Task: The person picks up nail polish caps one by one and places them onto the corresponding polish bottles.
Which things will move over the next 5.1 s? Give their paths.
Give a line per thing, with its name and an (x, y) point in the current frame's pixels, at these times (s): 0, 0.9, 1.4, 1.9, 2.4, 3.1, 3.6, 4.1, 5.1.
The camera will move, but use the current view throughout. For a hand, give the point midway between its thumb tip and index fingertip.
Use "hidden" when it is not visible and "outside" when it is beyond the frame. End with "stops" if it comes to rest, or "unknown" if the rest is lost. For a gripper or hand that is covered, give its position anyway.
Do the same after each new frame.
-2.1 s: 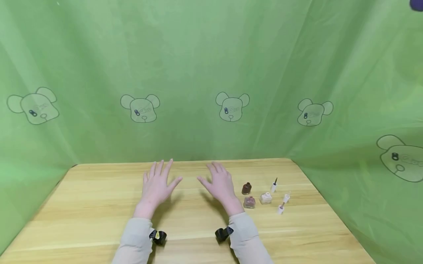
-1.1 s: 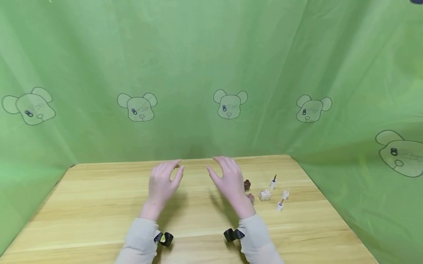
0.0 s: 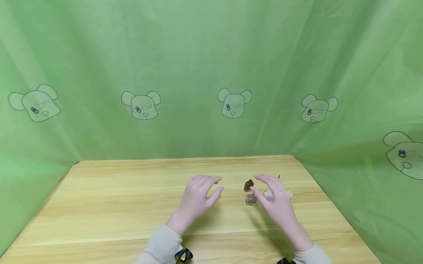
mauve nail polish bottle: (251, 200) (251, 200) (251, 200) (251, 200) (251, 200) (252, 199) (252, 199) (251, 199) (233, 195)
white cap with mauve brush: (283, 207) (283, 207) (283, 207) (283, 207) (283, 207) (284, 207) (284, 206) (283, 207) (268, 208)
left hand: (232, 183) (241, 180) (247, 180) (255, 185) (261, 192) (262, 198) (262, 198) (262, 199) (244, 195)
right hand: (263, 183) (296, 185) (301, 191) (295, 197) (293, 202) (292, 205) (291, 206) (291, 205) (276, 205)

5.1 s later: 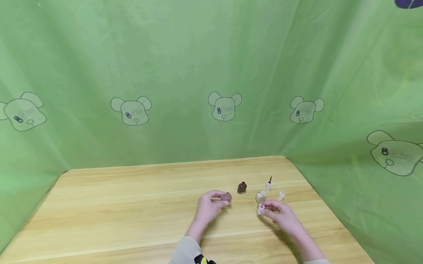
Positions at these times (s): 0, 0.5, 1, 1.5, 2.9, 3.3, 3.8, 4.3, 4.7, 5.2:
mauve nail polish bottle: (226, 197) (210, 192) (199, 187) (196, 186) (203, 190) (205, 191) (208, 192) (209, 193) stops
white cap with mauve brush: (261, 209) (242, 203) (230, 192) (224, 186) (224, 188) (223, 188) (223, 189) (222, 191) stops
left hand: (237, 198) (222, 192) (211, 186) (208, 185) (216, 189) (218, 190) (220, 191) (222, 192) stops
right hand: (269, 206) (251, 202) (239, 192) (233, 184) (230, 187) (230, 188) (230, 190) (229, 191) stops

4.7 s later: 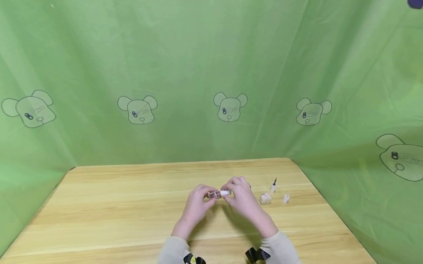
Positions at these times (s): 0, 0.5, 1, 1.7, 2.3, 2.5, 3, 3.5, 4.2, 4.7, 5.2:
white cap with mauve brush: (225, 193) (224, 194) (221, 189) (223, 189) (223, 190) (224, 191) (223, 188) (224, 186) (227, 186) (223, 183) (224, 184)
right hand: (232, 193) (232, 193) (234, 183) (233, 186) (235, 187) (237, 188) (233, 181) (232, 183) (236, 184) (232, 177) (232, 180)

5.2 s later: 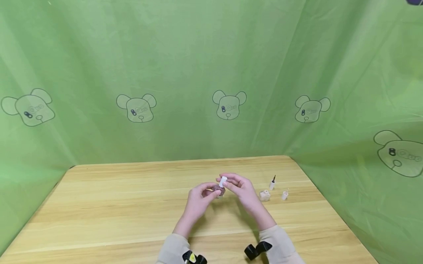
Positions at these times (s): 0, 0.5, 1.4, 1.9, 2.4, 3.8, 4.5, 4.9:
mauve nail polish bottle: (219, 191) (219, 190) (219, 190) (219, 191) (220, 190) (188, 178) (169, 181) (164, 181)
white cap with mauve brush: (223, 181) (224, 181) (222, 180) (224, 181) (224, 181) (190, 171) (168, 176) (162, 175)
left hand: (230, 187) (231, 188) (229, 186) (229, 188) (231, 187) (198, 176) (180, 180) (173, 180)
right hand: (231, 178) (233, 180) (231, 176) (232, 178) (234, 178) (254, 167) (285, 160) (300, 161)

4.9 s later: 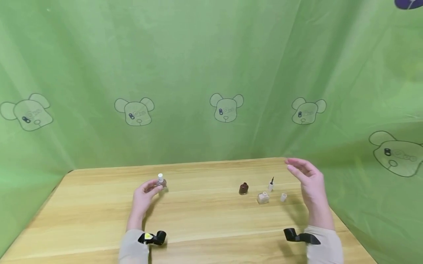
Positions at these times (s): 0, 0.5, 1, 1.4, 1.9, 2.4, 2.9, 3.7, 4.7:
left hand: (172, 182) (169, 180) (170, 179) (170, 178) (170, 178) (169, 178) (164, 173) (167, 161) (217, 173)
right hand: (297, 162) (307, 167) (310, 177) (307, 184) (299, 190) (295, 193) (292, 194) (292, 194) (296, 191)

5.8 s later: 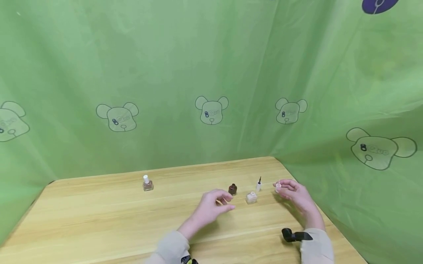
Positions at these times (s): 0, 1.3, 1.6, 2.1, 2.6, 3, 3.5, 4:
pale pink nail polish bottle: (251, 197) (252, 196) (252, 197) (252, 198) (252, 200) (253, 200) (251, 198) (240, 199)
white cap with pale pink brush: (278, 187) (279, 184) (279, 184) (279, 183) (279, 184) (278, 183) (275, 182) (266, 181)
left hand: (244, 202) (260, 196) (261, 196) (262, 197) (262, 200) (262, 199) (261, 198) (249, 199)
right hand: (286, 186) (286, 184) (287, 184) (287, 184) (286, 184) (286, 183) (284, 181) (275, 181)

